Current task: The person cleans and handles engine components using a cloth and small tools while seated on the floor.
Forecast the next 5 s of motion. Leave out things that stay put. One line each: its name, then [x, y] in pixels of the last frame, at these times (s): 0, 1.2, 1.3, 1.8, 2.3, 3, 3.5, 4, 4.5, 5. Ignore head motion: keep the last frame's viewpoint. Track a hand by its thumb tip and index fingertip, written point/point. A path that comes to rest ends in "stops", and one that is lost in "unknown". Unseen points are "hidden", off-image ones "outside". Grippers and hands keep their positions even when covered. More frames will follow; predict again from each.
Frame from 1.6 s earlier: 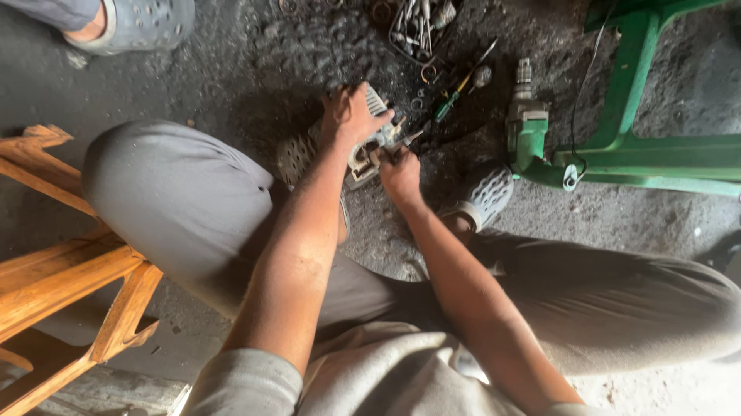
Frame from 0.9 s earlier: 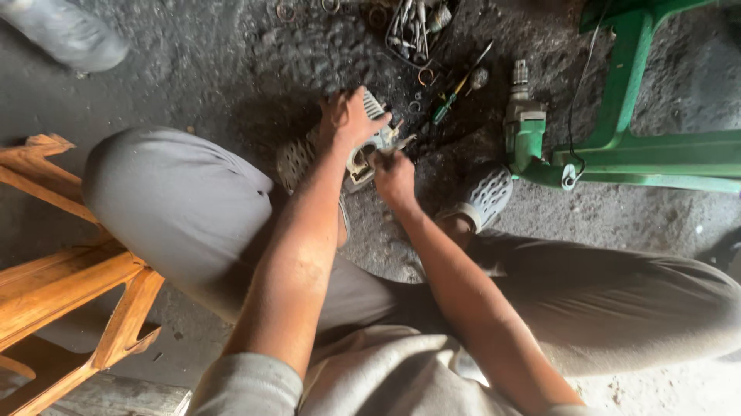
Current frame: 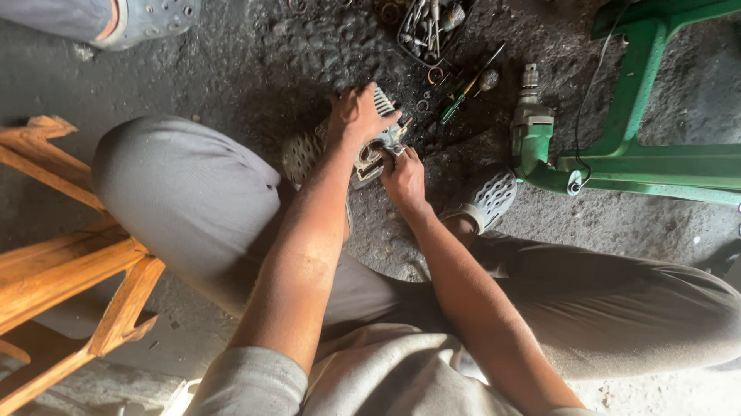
short flat metal scraper: [390, 155] [403, 143] [393, 144] [405, 148] [405, 153] [400, 143] [395, 148] [397, 149] [401, 151] [394, 153]

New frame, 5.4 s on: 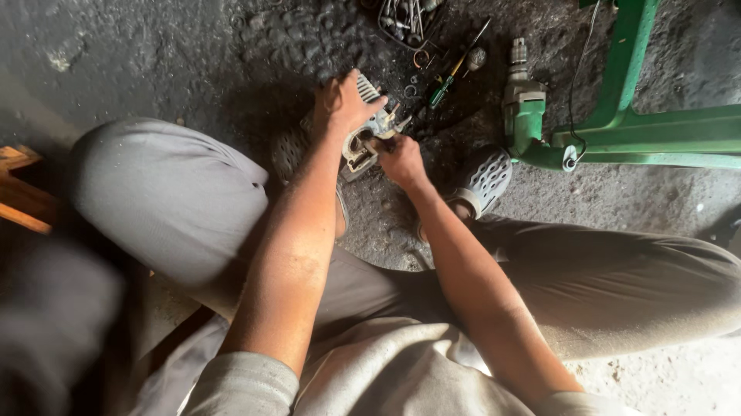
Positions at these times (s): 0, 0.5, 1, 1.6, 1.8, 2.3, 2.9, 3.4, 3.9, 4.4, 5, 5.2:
finned metal cylinder head: [357, 125] [369, 129] [372, 128] [373, 133] [380, 132] [371, 140] [372, 139] stops
short flat metal scraper: [386, 139] [408, 179] [425, 174] stops
green and yellow screwdriver: [455, 69] [455, 69] [466, 58] [497, 38] [428, 154] [413, 198] [421, 186] [423, 182] [459, 174] [421, 182] [430, 173] [422, 177]
left hand: [386, 101]/[352, 69] [405, 106]/[372, 68] [404, 100]/[370, 82] [403, 97]/[374, 94] [410, 95]/[378, 88] [403, 113]/[376, 99] [404, 110]/[378, 96] [404, 108]/[378, 95] [405, 110]/[380, 95] [405, 105]/[379, 95] stops
right hand: [377, 144]/[381, 147] [402, 196]/[406, 187] [436, 93]/[446, 79] [452, 83]/[490, 68] [428, 168]/[434, 156] [389, 212]/[402, 186] [403, 196]/[398, 177] [409, 199]/[403, 176] [451, 190]/[467, 183] [406, 196]/[398, 179] [421, 194]/[411, 169] [408, 188]/[407, 170]

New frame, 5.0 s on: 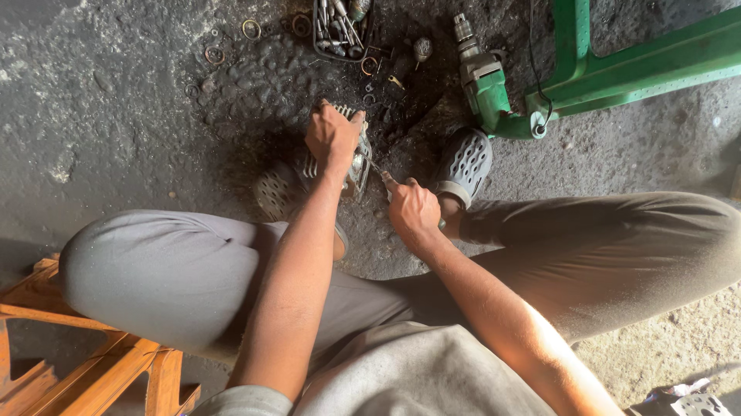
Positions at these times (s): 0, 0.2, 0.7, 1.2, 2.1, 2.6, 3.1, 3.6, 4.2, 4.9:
finned metal cylinder head: [345, 151] [345, 153] [343, 151] [340, 152] [342, 147] [342, 145] [339, 147] [341, 149] [331, 143] [324, 145]
green and yellow screwdriver: [388, 181] [384, 186] [390, 178] [378, 201] [380, 194] [379, 197] [381, 202] [379, 189] [358, 189] [355, 192]
left hand: [357, 115]/[338, 115] [359, 116]/[337, 116] [361, 116]/[335, 114] [363, 120]/[329, 104] [365, 120]/[332, 101] [363, 115]/[331, 100] [360, 114]/[327, 99] [359, 113]/[328, 99] [360, 130]/[335, 102] [358, 133]/[334, 101]
right hand: [401, 196]/[387, 175] [388, 193]/[383, 176] [402, 195]/[391, 170] [375, 197]/[367, 190] [376, 192]/[373, 182] [375, 195]/[368, 182] [371, 191]/[365, 182] [376, 186]/[378, 179] [369, 199]/[356, 188] [362, 199]/[348, 190]

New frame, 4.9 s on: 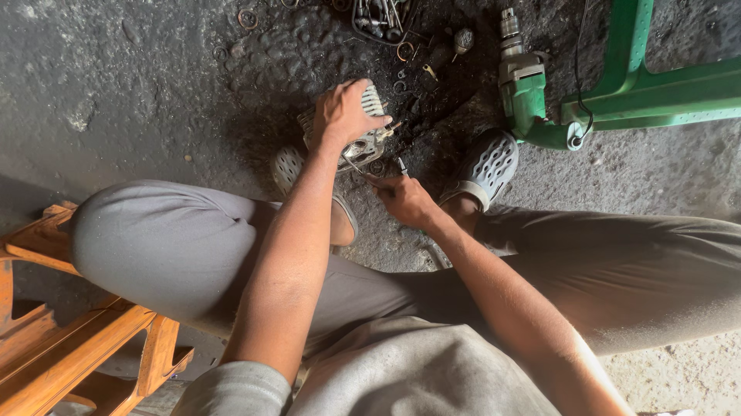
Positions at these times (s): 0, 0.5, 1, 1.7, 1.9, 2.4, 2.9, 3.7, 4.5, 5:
green and yellow screwdriver: [375, 183] [381, 175] [386, 178] [395, 191] [377, 178] [376, 176] [375, 176] [382, 173] stops
right hand: [381, 191]/[369, 179] [384, 188]/[374, 178] [396, 184]/[392, 187] [390, 188]/[390, 185] [388, 187]/[378, 178] [383, 185]/[370, 171] [384, 186]/[367, 171] [396, 184]/[377, 166] [392, 181]/[371, 166] [398, 183]/[377, 167]

